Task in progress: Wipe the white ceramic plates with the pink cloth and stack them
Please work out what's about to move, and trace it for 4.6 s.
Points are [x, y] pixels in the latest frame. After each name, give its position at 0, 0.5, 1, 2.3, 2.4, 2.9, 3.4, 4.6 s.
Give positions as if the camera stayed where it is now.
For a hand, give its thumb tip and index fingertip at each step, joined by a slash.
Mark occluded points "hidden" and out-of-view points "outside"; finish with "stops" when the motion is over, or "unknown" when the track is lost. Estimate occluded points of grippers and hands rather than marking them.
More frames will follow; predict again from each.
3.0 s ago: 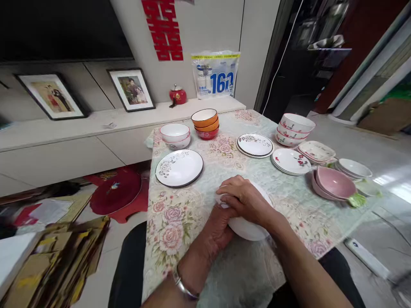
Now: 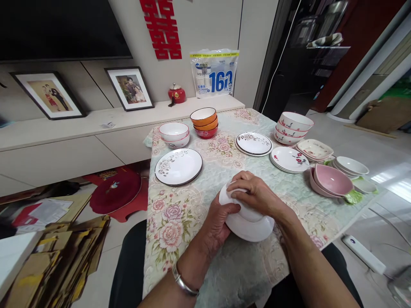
pink cloth: [236, 196] [255, 205] [257, 204] [258, 207] [256, 207] [258, 207] hidden hidden
right hand: [233, 192]/[227, 193] [239, 179]/[236, 181] [243, 178]/[241, 179] [242, 178]/[239, 179] [236, 182]/[233, 185] [244, 178]/[241, 181] [228, 187]/[224, 186] [233, 184]/[230, 185]

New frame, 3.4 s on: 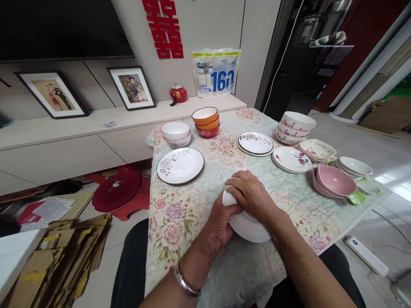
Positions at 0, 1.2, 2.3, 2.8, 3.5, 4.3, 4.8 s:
right hand: [230, 186]/[226, 186] [235, 183]/[231, 184] [241, 183]/[237, 184] [240, 183]/[237, 182] [244, 177]/[240, 178] [234, 184]/[229, 183] [235, 183]/[231, 183]

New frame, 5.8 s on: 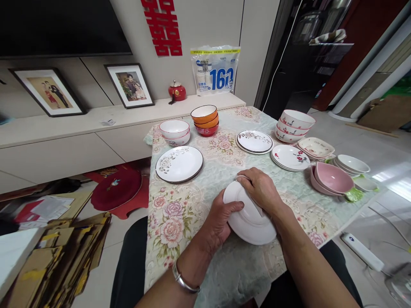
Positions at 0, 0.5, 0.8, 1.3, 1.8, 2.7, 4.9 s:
white floral plate with dark rim: [250, 213] [249, 214] [248, 214] [249, 216] [246, 204] stops
pink cloth: [258, 208] [256, 208] [256, 209] [256, 207] [256, 205] [257, 206] [256, 193]
left hand: [245, 205]/[241, 188] [243, 206]/[240, 190] [242, 206]/[240, 190] [245, 207]/[240, 190] [244, 200]/[235, 183] stops
right hand: [240, 177]/[237, 177] [236, 180]/[234, 179] [237, 180]/[234, 180] [233, 184]/[230, 186] [240, 177]/[237, 176] [239, 180]/[234, 179] unknown

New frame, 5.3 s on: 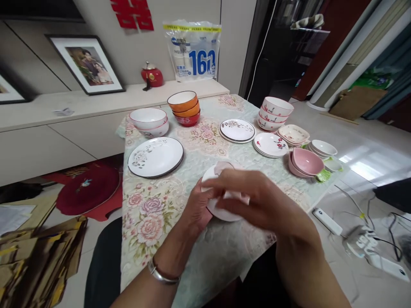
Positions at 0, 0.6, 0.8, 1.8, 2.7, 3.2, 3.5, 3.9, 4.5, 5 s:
white floral plate with dark rim: [227, 192] [225, 190] [222, 189] [221, 185] [225, 190] [224, 190] [221, 186] [224, 188] [223, 183] [225, 189]
pink cloth: [224, 169] [228, 183] [222, 202] [222, 183] [233, 178] [228, 180] [220, 187] [230, 179] [229, 175] [231, 179]
right hand: [223, 209]/[206, 196] [227, 170]/[219, 167] [223, 177]/[213, 175] [222, 168]/[212, 163] [233, 163]/[222, 159] [225, 166]/[214, 164] [219, 171]/[207, 167] [229, 163]/[221, 158] [231, 163]/[224, 156] [230, 163]/[220, 158]

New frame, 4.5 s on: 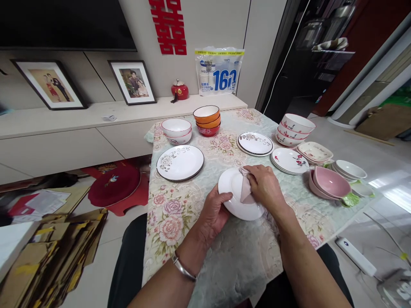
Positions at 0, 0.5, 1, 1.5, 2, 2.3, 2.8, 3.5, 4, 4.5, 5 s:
white floral plate with dark rim: [241, 194] [244, 201] [242, 202] [234, 191] [231, 190] [231, 183] [238, 177] [238, 186] [245, 184] [239, 190] [239, 192]
pink cloth: [247, 187] [249, 191] [239, 197] [239, 202] [235, 202] [246, 188] [256, 184] [266, 202] [274, 200] [267, 176] [244, 188]
left hand: [235, 196]/[232, 178] [237, 205]/[236, 181] [235, 207]/[235, 185] [221, 181]/[231, 177] [218, 179]/[230, 176] [221, 178]/[224, 169] [248, 202]/[251, 179] [248, 208]/[246, 184] [228, 188]/[229, 176] [229, 190]/[226, 182] [233, 202]/[228, 178]
right hand: [250, 175]/[242, 168] [248, 175]/[238, 170] [236, 182]/[225, 177] [237, 189]/[226, 188] [234, 188]/[223, 183] [246, 175]/[242, 169] [264, 157]/[251, 160] [250, 176]/[248, 164] [256, 170]/[254, 160] [265, 163]/[262, 163] [244, 183]/[238, 172]

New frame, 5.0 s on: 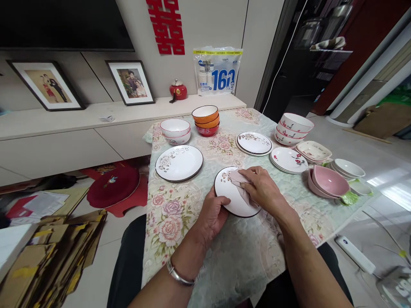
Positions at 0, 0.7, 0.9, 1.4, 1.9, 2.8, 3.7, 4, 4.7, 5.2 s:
white floral plate with dark rim: [238, 192] [239, 193] [238, 193] [239, 194] [234, 187] [238, 191] [233, 186] [232, 181] [231, 177] [224, 173]
pink cloth: [243, 187] [253, 194] [236, 186] [248, 190] [268, 175] [235, 197] [263, 197] [268, 199] [264, 207] [264, 207]
left hand: [232, 202]/[227, 178] [232, 210]/[230, 179] [233, 210]/[231, 179] [232, 210]/[231, 179] [229, 207]/[221, 176] [235, 211]/[231, 177] [230, 206]/[221, 174] [227, 203]/[216, 172] [226, 202]/[213, 168] [222, 196]/[208, 164]
right hand: [243, 182]/[237, 171] [251, 184]/[240, 179] [238, 182]/[230, 177] [249, 181]/[240, 174] [271, 167]/[267, 156] [241, 195]/[226, 193] [264, 184]/[252, 180] [266, 182]/[258, 178] [254, 189]/[246, 187] [237, 187]/[235, 187]

